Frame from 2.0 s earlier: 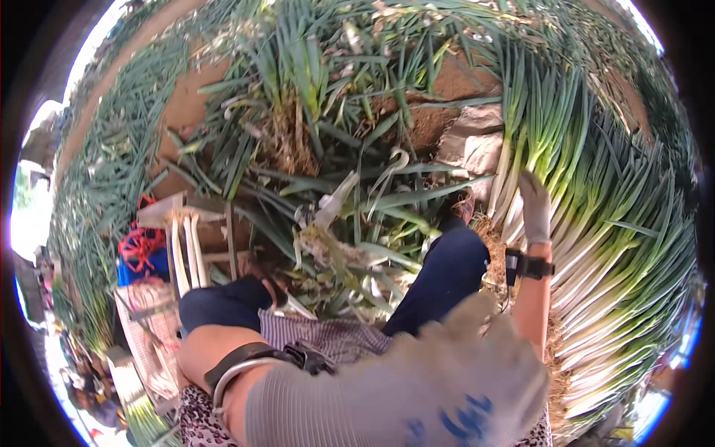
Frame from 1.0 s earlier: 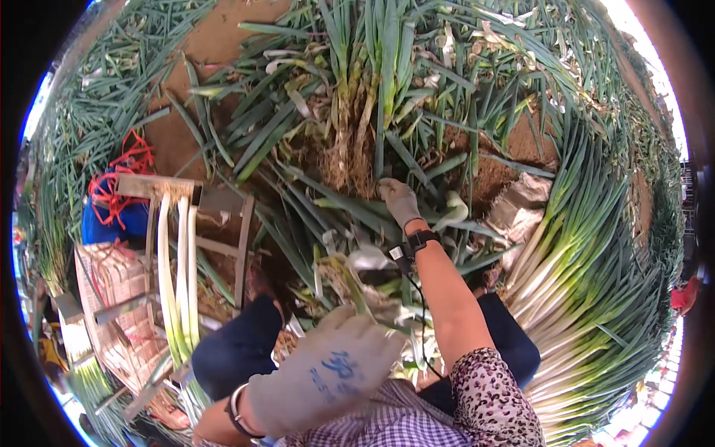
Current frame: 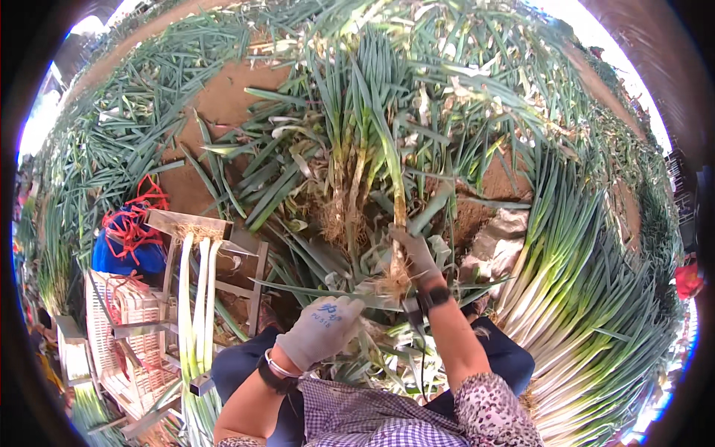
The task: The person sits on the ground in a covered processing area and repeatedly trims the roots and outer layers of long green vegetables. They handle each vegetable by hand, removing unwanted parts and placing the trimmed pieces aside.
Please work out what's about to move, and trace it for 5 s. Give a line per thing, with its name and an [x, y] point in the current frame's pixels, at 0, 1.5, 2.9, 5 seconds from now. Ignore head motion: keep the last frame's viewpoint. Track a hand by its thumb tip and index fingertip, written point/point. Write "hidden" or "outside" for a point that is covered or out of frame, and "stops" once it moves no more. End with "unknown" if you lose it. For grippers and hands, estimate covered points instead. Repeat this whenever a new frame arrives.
long green onion: [393, 164] [260, 262] [245, 240] [244, 257]
left hand: [358, 326]/[360, 307] [267, 237]/[271, 220] [260, 230]/[251, 223] [205, 290]/[248, 230]
right hand: [398, 227]/[390, 234] [333, 330]/[334, 317] [380, 352]/[385, 334] [310, 300]/[304, 280]

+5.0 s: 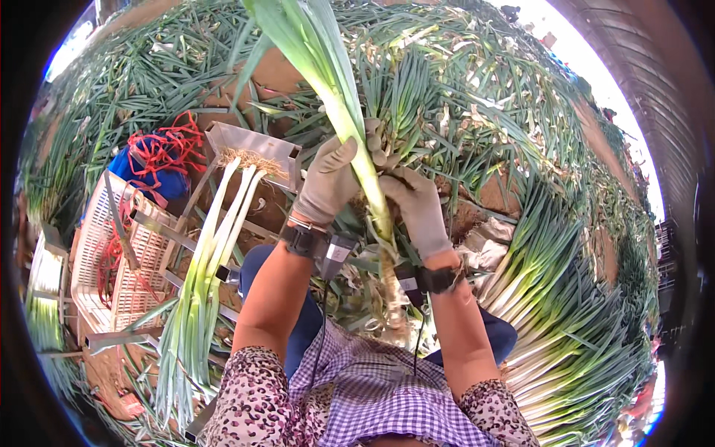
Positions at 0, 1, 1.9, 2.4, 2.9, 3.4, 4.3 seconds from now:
long green onion: [353, 143] [341, 134] [320, 133] [291, 128] [328, 141] [341, 136] [315, 137]
left hand: [345, 137]/[374, 121] [362, 152]/[373, 129] [349, 148]/[341, 132] [317, 127]/[311, 124] [344, 136]/[337, 130] [353, 140]/[345, 128] [332, 132]/[330, 131]
right hand: [382, 192]/[377, 181] [376, 189]/[371, 195] [374, 209]/[374, 200] [399, 218]/[400, 209] [381, 245]/[396, 217] [371, 212]/[384, 193] [388, 261]/[388, 260]

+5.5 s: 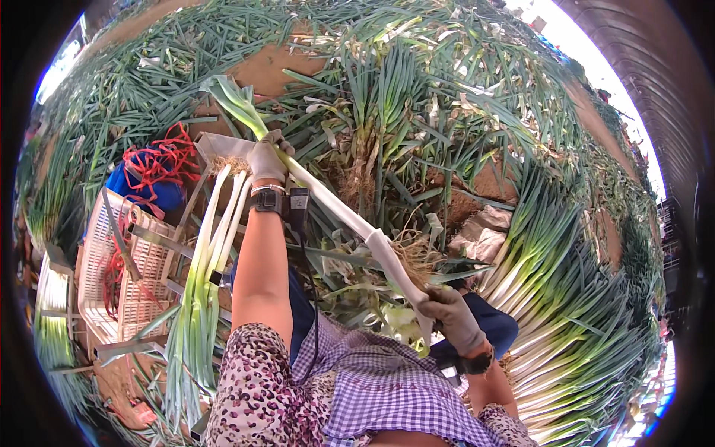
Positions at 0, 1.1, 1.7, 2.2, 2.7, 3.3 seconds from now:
long green onion: [281, 156] [299, 158] [373, 153] [568, 239] [534, 288] hidden
left hand: [275, 130]/[274, 133] [296, 144]/[295, 147] [344, 112]/[344, 113] [526, 219]/[521, 211] [389, 216]/[387, 215] [377, 211]/[382, 209]
right hand: [422, 306]/[417, 304] [409, 301]/[404, 272] [484, 257]/[459, 252] [517, 330]/[513, 329] [476, 334]/[479, 329] [404, 179]/[403, 175]

